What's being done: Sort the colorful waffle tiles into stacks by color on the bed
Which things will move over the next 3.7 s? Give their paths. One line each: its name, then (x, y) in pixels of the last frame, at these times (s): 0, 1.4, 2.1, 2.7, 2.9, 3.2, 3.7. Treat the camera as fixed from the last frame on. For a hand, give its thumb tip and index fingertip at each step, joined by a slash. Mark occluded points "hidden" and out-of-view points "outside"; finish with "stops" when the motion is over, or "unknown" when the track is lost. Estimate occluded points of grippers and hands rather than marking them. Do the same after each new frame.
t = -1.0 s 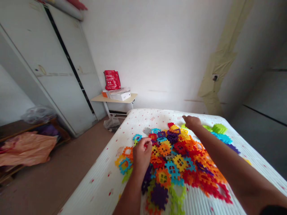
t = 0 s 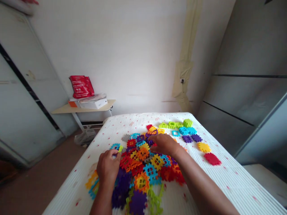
lime green waffle tile: (120, 150) (134, 148) (163, 122) (163, 123) (162, 123) (162, 124) hidden
left hand: (118, 153)/(118, 154) (132, 152)/(129, 152) (132, 151)/(131, 149) (132, 152)/(131, 150) (132, 151)/(131, 150) (131, 151)/(130, 150) (121, 149)/(121, 148)
right hand: (152, 148)/(149, 142) (135, 153)/(132, 145) (165, 125)/(163, 121) (165, 126)/(162, 122) (165, 126)/(162, 122) (165, 126)/(163, 123) (158, 134)/(155, 130)

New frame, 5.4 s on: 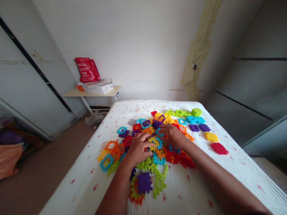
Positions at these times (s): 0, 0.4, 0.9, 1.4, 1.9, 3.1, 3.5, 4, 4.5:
left hand: (149, 151)/(155, 145) (146, 143)/(148, 138) (144, 145)/(150, 143) (145, 144)/(150, 139) (145, 144)/(149, 140) (145, 138)/(142, 135) (145, 136)/(141, 133) (146, 136)/(145, 137) (148, 138)/(147, 131)

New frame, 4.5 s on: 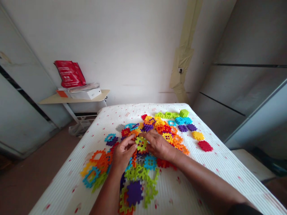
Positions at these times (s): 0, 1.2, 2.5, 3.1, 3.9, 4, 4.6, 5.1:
lime green window tile: (141, 143) (161, 116) (178, 114) (184, 112) stops
left hand: (137, 144)/(136, 137) (138, 141)/(133, 135) (136, 141)/(131, 138) (129, 140)/(127, 137) (126, 140)/(125, 138) (126, 140)/(126, 138) (94, 146)/(93, 143) (92, 151)/(90, 150)
right hand: (149, 144)/(139, 136) (163, 122)/(158, 113) (178, 116)/(172, 112) (170, 129)/(170, 128) (152, 136)/(154, 134) (151, 137)/(153, 135) (162, 125)/(158, 122) (156, 126)/(151, 121)

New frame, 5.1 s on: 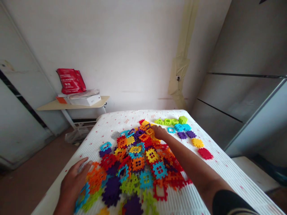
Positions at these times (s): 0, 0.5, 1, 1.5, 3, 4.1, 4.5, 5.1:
light blue window tile: (159, 170) (159, 170) (159, 170) (157, 167) (148, 152) (153, 141) (180, 123) (180, 126)
left hand: (90, 160)/(88, 159) (102, 158)/(101, 153) (94, 161)/(93, 156) (93, 162)/(94, 156) (146, 158)/(141, 153) (140, 155)/(138, 152) (137, 155)/(134, 151) (137, 156)/(134, 151)
right hand: (155, 133)/(150, 128) (153, 139)/(145, 131) (161, 159)/(154, 151) (162, 175)/(156, 169) (152, 160)/(147, 149) (157, 145)/(156, 136) (181, 125)/(183, 122) (180, 127)/(182, 125)

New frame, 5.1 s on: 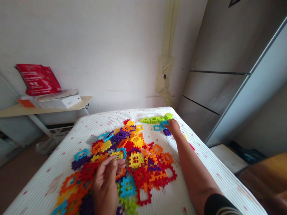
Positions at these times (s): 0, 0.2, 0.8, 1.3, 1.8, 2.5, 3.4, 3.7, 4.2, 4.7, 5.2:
light blue window tile: (127, 186) (127, 186) (127, 186) (126, 181) (125, 175) (116, 159) (117, 168) (150, 123) (169, 119) (169, 121) hidden
left hand: (116, 162)/(113, 157) (116, 161)/(114, 157) (106, 163)/(106, 159) (95, 164)/(94, 160) (99, 163)/(99, 160) (112, 161)/(110, 155) (114, 160)/(106, 151) (112, 160)/(105, 151) (113, 160)/(107, 152) stops
right hand: (166, 125)/(167, 122) (166, 125)/(167, 123) (157, 125)/(158, 122) (126, 195)/(122, 187) (131, 175)/(125, 176) (119, 163)/(122, 153) (126, 170)/(114, 161) (152, 128)/(148, 119) (170, 123)/(165, 117) (170, 125)/(163, 119) (168, 126)/(160, 119)

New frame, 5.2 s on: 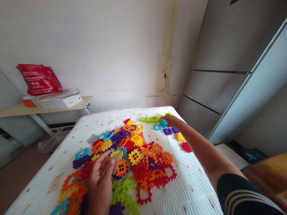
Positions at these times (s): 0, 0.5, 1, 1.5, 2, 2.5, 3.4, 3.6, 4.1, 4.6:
light blue window tile: hidden hidden hidden hidden hidden (120, 156) (115, 157) (110, 155) (102, 164) (107, 160)
left hand: (115, 159)/(109, 151) (114, 159)/(108, 152) (114, 160)/(108, 152) (87, 163)/(81, 159) (63, 166)/(58, 162) (51, 173)/(48, 169) (92, 163)/(94, 159) (96, 162)/(99, 158) (93, 163)/(93, 157) (99, 162)/(95, 154)
right hand: (169, 126)/(160, 119) (168, 127)/(160, 119) (167, 126)/(160, 120) (153, 127)/(149, 123) (114, 178)/(112, 172) (130, 156)/(128, 153) (122, 156)/(123, 156) (117, 155)/(118, 155) (109, 169)/(106, 163) (103, 172)/(110, 153)

